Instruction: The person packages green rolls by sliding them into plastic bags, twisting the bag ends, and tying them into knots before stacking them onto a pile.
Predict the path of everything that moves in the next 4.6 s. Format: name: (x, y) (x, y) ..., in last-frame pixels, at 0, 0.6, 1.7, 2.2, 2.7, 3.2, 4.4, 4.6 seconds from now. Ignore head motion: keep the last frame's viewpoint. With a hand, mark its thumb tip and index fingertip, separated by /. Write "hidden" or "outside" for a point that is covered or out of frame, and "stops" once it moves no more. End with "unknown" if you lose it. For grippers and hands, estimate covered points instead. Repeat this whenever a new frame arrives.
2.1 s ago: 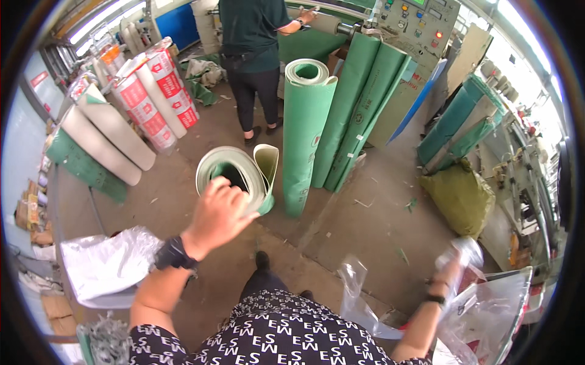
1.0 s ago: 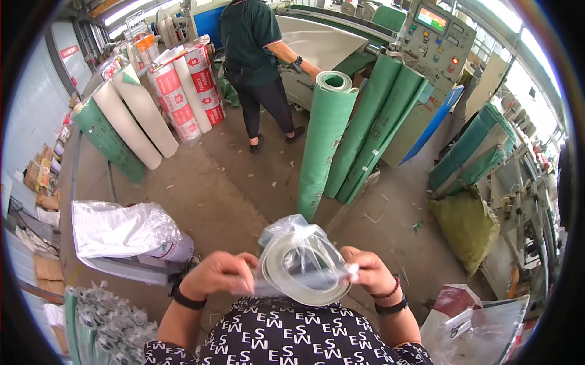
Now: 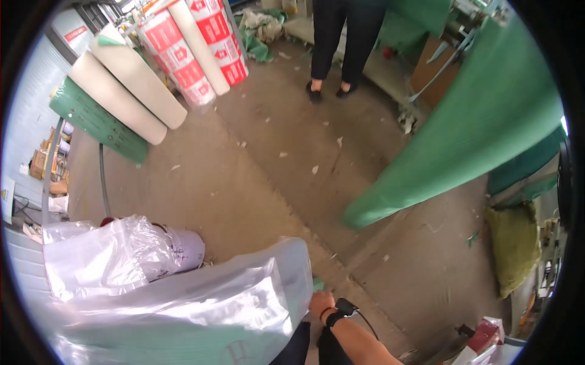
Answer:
green roll: (192, 328) (278, 208) hidden hidden hidden hidden hidden hidden
clear plastic bag: (197, 310) (256, 157) hidden hidden hidden hidden hidden hidden
left hand: (263, 302)/(258, 298) (264, 273)/(270, 279) unknown
right hand: (313, 303)/(313, 303) (315, 243)/(314, 241) unknown

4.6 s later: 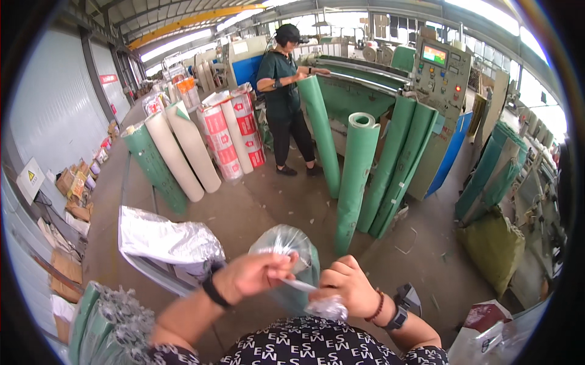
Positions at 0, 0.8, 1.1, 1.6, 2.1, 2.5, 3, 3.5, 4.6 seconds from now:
green roll: (291, 269) (313, 293) (316, 295) (299, 294) (299, 289) (296, 306) (321, 307) (328, 308) (327, 256)
clear plastic bag: (291, 265) (310, 284) (314, 289) (296, 284) (299, 282) (296, 301) (323, 300) (331, 300) (327, 256)
left hand: (280, 257)/(295, 260) (300, 272)/(302, 265) (300, 274)/(303, 262) (289, 265)/(288, 255) (287, 268)/(289, 257) (284, 271)/(282, 262) (291, 279)/(295, 272) (294, 290)/(298, 280) (287, 320)/(306, 312)
right hand: (322, 302)/(312, 297) (302, 254)/(303, 241) (309, 271)/(311, 257) (300, 265)/(303, 255) (299, 267)/(304, 258) (295, 292)/(282, 274) (295, 285)/(296, 276) (303, 308)/(308, 287) (356, 179)/(349, 157)

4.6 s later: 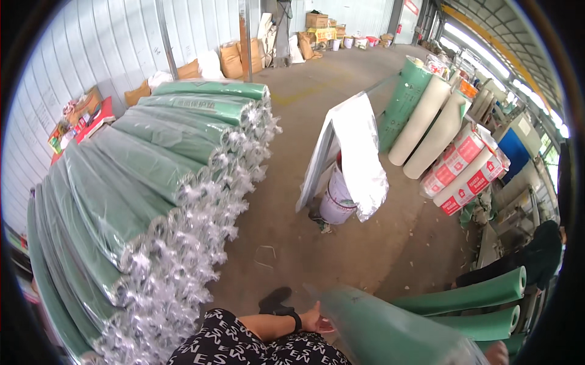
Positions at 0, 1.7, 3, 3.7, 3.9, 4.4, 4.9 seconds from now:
green roll: (398, 333) (149, 158) (157, 134) stops
clear plastic bag: (398, 333) (149, 158) (157, 134) stops
clear plastic bag: hidden hidden (333, 139) (278, 191) (284, 213) (368, 296) (407, 299)
left hand: (319, 304)/(329, 319) (197, 165)/(194, 146) (307, 121)/(309, 128) (241, 217)/(246, 219) (259, 211)/(266, 214) (383, 284)/(378, 292) (406, 339)/(405, 341)
right hand: (486, 353)/(502, 339) (212, 171)/(215, 169) (338, 142)/(336, 136) (287, 254)/(289, 242) (311, 260)/(313, 255) (393, 333)/(395, 336) (403, 352)/(404, 354)

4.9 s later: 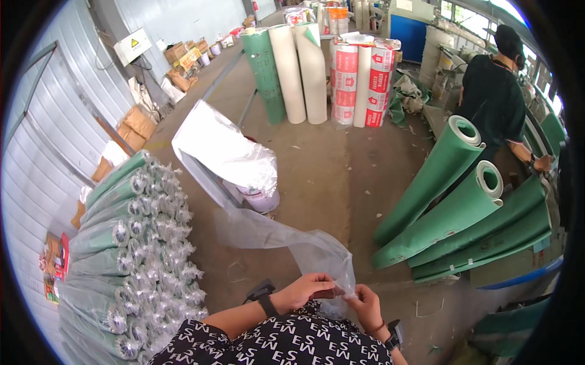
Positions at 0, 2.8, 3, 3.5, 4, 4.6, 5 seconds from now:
green roll: (443, 219) (443, 219) (443, 219) (279, 278) (346, 181) (335, 286) (323, 249)
clear plastic bag: (302, 246) (393, 328) (376, 328) (279, 261) (349, 166) (330, 284) (328, 345)
left hand: (332, 284)/(335, 286) (355, 320)/(356, 320) (320, 342)/(324, 338) (317, 304)/(319, 297) (327, 232)/(325, 238) (319, 326)/(316, 330) (252, 301)/(220, 308)
right hand: (345, 297)/(351, 298) (414, 360)/(402, 352) outside (347, 304)/(345, 302) (353, 250)/(351, 251) (352, 330)/(346, 326) (445, 316)/(426, 313)

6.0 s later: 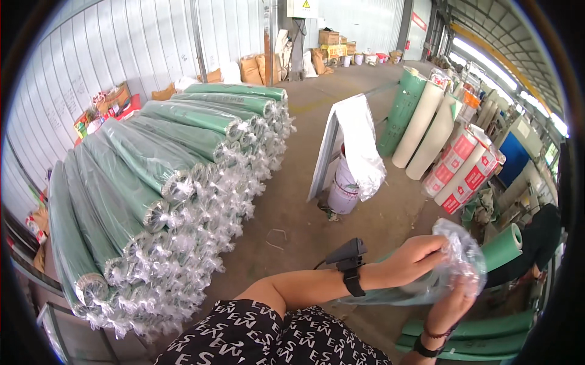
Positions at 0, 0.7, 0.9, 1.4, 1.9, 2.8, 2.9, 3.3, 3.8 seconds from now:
green roll: (407, 285) (372, 301) (400, 289) (391, 277) (391, 300) (411, 296) (413, 291) (407, 298) (396, 296)
clear plastic bag: (439, 269) (406, 295) (428, 275) (392, 281) (406, 296) (419, 293) (421, 291) (417, 294) (406, 290)
left hand: (439, 268)/(446, 252) (464, 269)/(482, 252) (437, 244)/(456, 223) (383, 237)/(409, 271) (409, 280)/(413, 277) (413, 297)/(421, 290) (412, 293)/(424, 290) (414, 282)/(428, 278) (411, 283)/(418, 277)
right hand: (461, 277)/(464, 263) (403, 288)/(413, 259) (446, 260)/(428, 276) (376, 346)/(383, 332) (400, 318)/(401, 309) (425, 297)/(427, 290) (431, 299)/(429, 294) (423, 296)/(424, 286) (422, 280)/(432, 276)

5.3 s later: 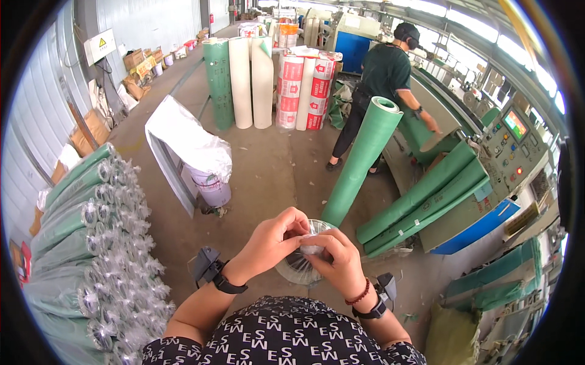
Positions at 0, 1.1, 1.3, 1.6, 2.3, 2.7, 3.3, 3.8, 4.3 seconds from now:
green roll: (306, 255) (317, 285) (302, 270) (330, 229) (206, 197) (96, 188) (74, 271) (60, 244) (60, 244)
clear plastic bag: (308, 251) (322, 285) (308, 274) (346, 219) (208, 195) (96, 186) (74, 271) (60, 244) (60, 244)
left hand: (306, 239)/(305, 229) (318, 284)/(322, 275) (270, 253)/(276, 243) (271, 283)/(294, 284) (183, 217)/(200, 204) (72, 211)/(73, 205) (74, 259)/(66, 259) (77, 257)/(72, 254) (148, 208)/(150, 209)
right hand: (311, 255)/(310, 242) (327, 290)/(330, 273) (330, 273)/(323, 263) (386, 215)/(377, 187) (367, 251)/(358, 254) (248, 220)/(244, 229) (95, 253)/(98, 258) (222, 167)/(221, 168) (216, 160)/(218, 160)

